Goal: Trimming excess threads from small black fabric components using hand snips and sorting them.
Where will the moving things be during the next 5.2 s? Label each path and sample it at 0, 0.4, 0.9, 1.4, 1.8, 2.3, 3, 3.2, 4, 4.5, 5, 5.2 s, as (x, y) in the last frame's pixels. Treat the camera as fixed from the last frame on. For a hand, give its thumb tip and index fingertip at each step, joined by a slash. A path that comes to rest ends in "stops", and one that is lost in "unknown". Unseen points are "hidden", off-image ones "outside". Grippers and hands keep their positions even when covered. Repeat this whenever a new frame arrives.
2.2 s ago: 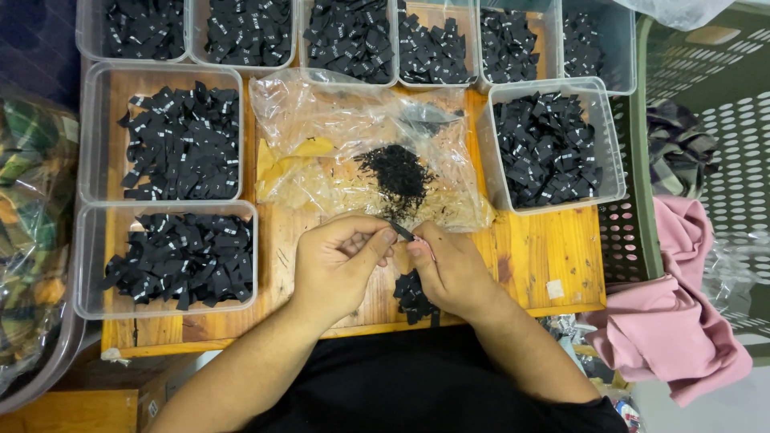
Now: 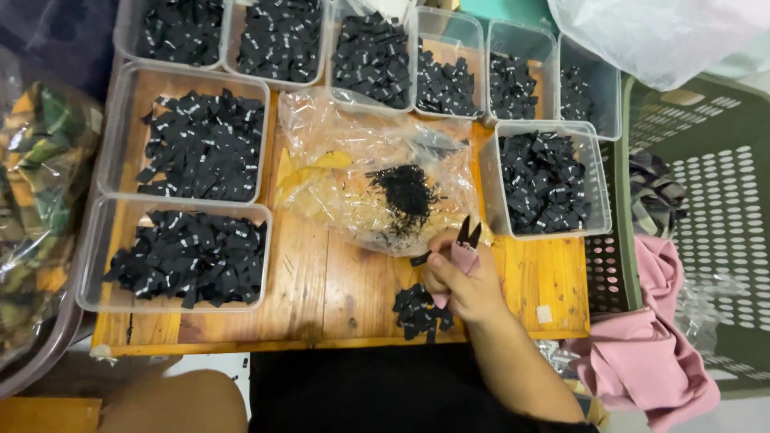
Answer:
pink-handled thread snips: (464, 250) (465, 260) (473, 275) (453, 284) (423, 301) (442, 287) (457, 255) (429, 265) (424, 250) (415, 251) (425, 245) (428, 247)
small black fabric label: (420, 260) (417, 266) (250, 247) hidden hidden hidden hidden hidden hidden hidden hidden hidden
left hand: outside (409, 283)/(404, 256) (288, 231)/(286, 223) (212, 194)/(200, 181) (361, 280)/(337, 288) (382, 261)/(387, 249) (385, 250)/(385, 252) (386, 248)/(384, 253) (383, 249)/(382, 258) stops
right hand: (433, 256)/(428, 254) (431, 265)/(426, 267) (460, 283)/(433, 266) (425, 289)/(422, 280) (416, 318)/(411, 290) (427, 293)/(421, 277) (454, 274)/(451, 219) (429, 280)/(416, 244) (418, 269)/(405, 231) (417, 275)/(397, 233) (421, 270)/(402, 213) (428, 267)/(408, 250)

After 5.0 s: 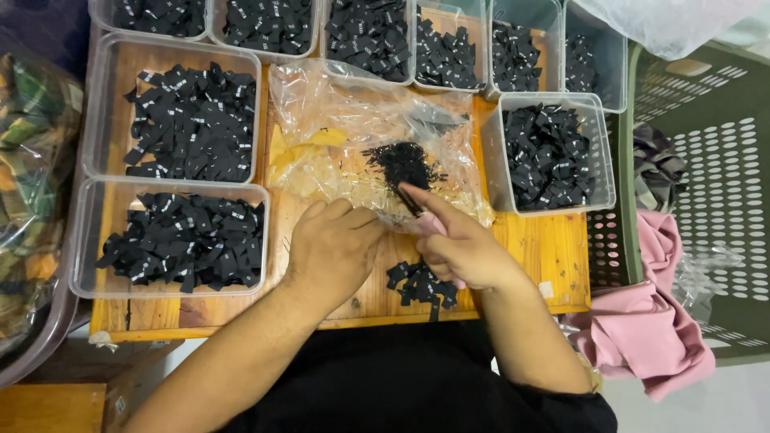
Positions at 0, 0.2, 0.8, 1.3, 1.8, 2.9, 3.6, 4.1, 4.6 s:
pink-handled thread snips: (428, 223) (430, 225) (445, 213) (459, 202) (448, 212) (465, 228) (443, 228) (428, 231) (421, 234)
small black fabric label: hidden hidden hidden hidden hidden (405, 272) (410, 210) (405, 209) (401, 211)
left hand: (383, 229)/(377, 239) (385, 228)/(381, 237) (381, 219)/(382, 227) (384, 225)/(385, 221) (399, 220)/(388, 224) (397, 273)/(401, 275) (407, 210)/(412, 196) (400, 217)/(403, 206) (395, 217)/(400, 210)
right hand: (424, 248)/(404, 189) (431, 246)/(410, 228) (440, 235)/(433, 189) (431, 217)/(440, 227) (419, 220)/(425, 219) (436, 233)/(430, 200) (453, 223)/(426, 242) (426, 227)/(415, 230) (420, 234)/(412, 238)

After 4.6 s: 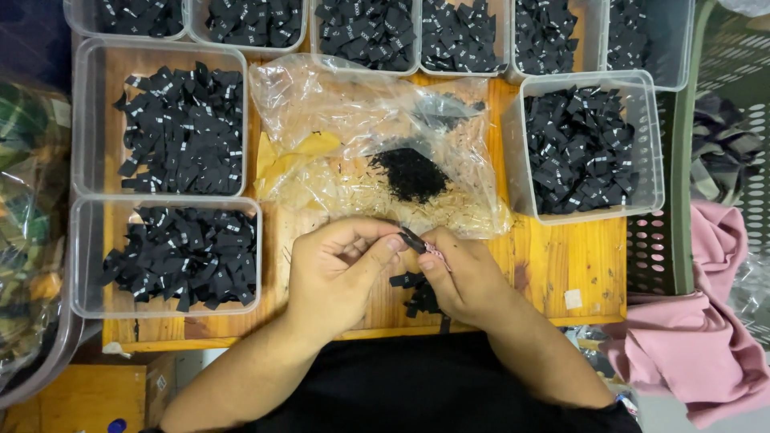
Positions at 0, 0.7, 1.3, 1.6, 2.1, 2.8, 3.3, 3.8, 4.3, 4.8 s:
pink-handled thread snips: (428, 250) (427, 247) (426, 246) (426, 246) (425, 245) (424, 242) (451, 231) (446, 234) (447, 233) (454, 244)
small black fabric label: (401, 231) (405, 227) (406, 227) (406, 228) (406, 227) (404, 225) (398, 213) (394, 210) (398, 210) (381, 226)
left hand: (394, 238)/(400, 230) (399, 232)/(404, 226) (399, 230)/(404, 226) (398, 230)/(404, 226) (401, 231)/(407, 227) (401, 230)/(406, 228) (383, 212)/(397, 199) (381, 209)/(391, 198) (384, 217)/(393, 192) (375, 240)/(376, 213)
right hand: (426, 251)/(419, 252) (426, 251)/(421, 254) (427, 249)/(424, 255) (429, 248)/(426, 256) (425, 250)/(426, 255) (426, 244)/(427, 256) (461, 228)/(440, 258) (454, 231)/(431, 258) (455, 234)/(433, 257) (469, 251)/(436, 260)

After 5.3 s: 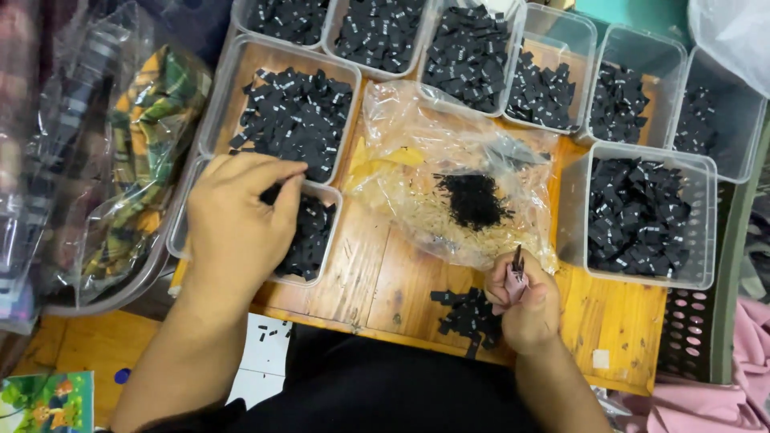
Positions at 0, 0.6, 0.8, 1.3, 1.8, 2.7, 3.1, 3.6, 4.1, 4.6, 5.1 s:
pink-handled thread snips: (516, 277) (527, 270) (529, 276) (532, 274) (532, 269) (526, 272) (525, 271) (515, 263) (480, 264) stops
small black fabric label: hidden hidden (459, 296) (463, 289) (470, 264) (489, 258) (490, 260) (481, 242) (471, 236) stops
left hand: (297, 173)/(303, 166) (408, 272)/(419, 267) (455, 296)/(464, 287) (457, 290)/(465, 284) (465, 269)/(476, 260) (483, 259)/(495, 248) (487, 262)/(494, 257) (475, 247)/(481, 239) (466, 240)/(469, 231) stops
right hand: (538, 289)/(494, 285) (536, 279)/(508, 283) (548, 289)/(502, 278) (554, 288)/(504, 274) (513, 262)/(503, 267) (488, 265)/(488, 257) (489, 262)/(489, 258) (498, 261)/(488, 252) (481, 263)/(469, 266) stops

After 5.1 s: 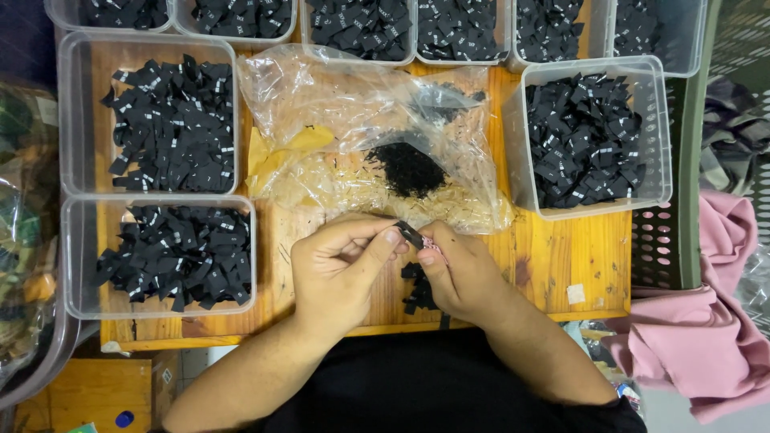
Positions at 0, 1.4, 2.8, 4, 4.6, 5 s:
right hand: (425, 242)/(415, 247) (425, 245)/(419, 249) (437, 236)/(422, 265) (434, 236)/(422, 256) stops

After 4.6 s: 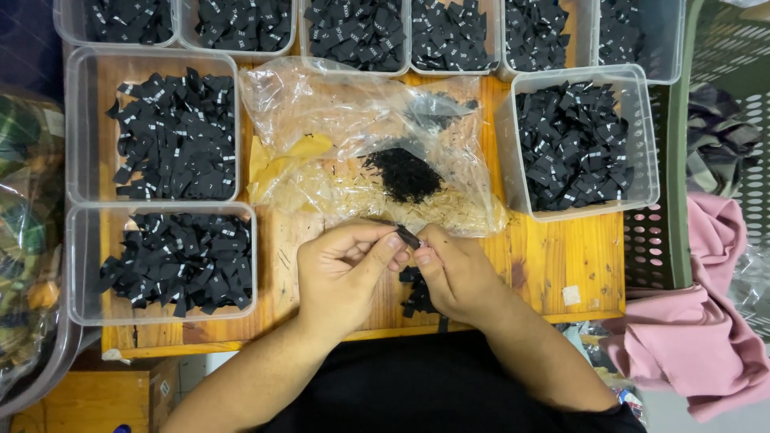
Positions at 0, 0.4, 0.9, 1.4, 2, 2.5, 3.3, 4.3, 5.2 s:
pink-handled thread snips: (417, 245) (418, 244) (419, 241) (419, 245) (419, 244) (453, 240) (457, 244) (454, 256) (453, 254)
small black fabric label: (399, 230) (401, 230) (398, 226) (400, 230) (401, 230) (393, 226) (371, 235) (164, 81) hidden
left hand: (396, 238)/(399, 232) (397, 237)/(400, 231) (393, 233)/(397, 224) (396, 238)/(401, 236) (397, 237)/(404, 235) (357, 227)/(398, 220) (368, 253)/(377, 228) (169, 103)/(156, 81) (211, 19)/(226, 18)
right hand: (422, 246)/(417, 258) (424, 244)/(420, 261) (429, 240)/(417, 262) (424, 246)/(418, 257) (423, 243)/(422, 259) (463, 239)/(438, 261) (468, 243)/(434, 252) (440, 267)/(426, 266) (429, 267)/(425, 264)

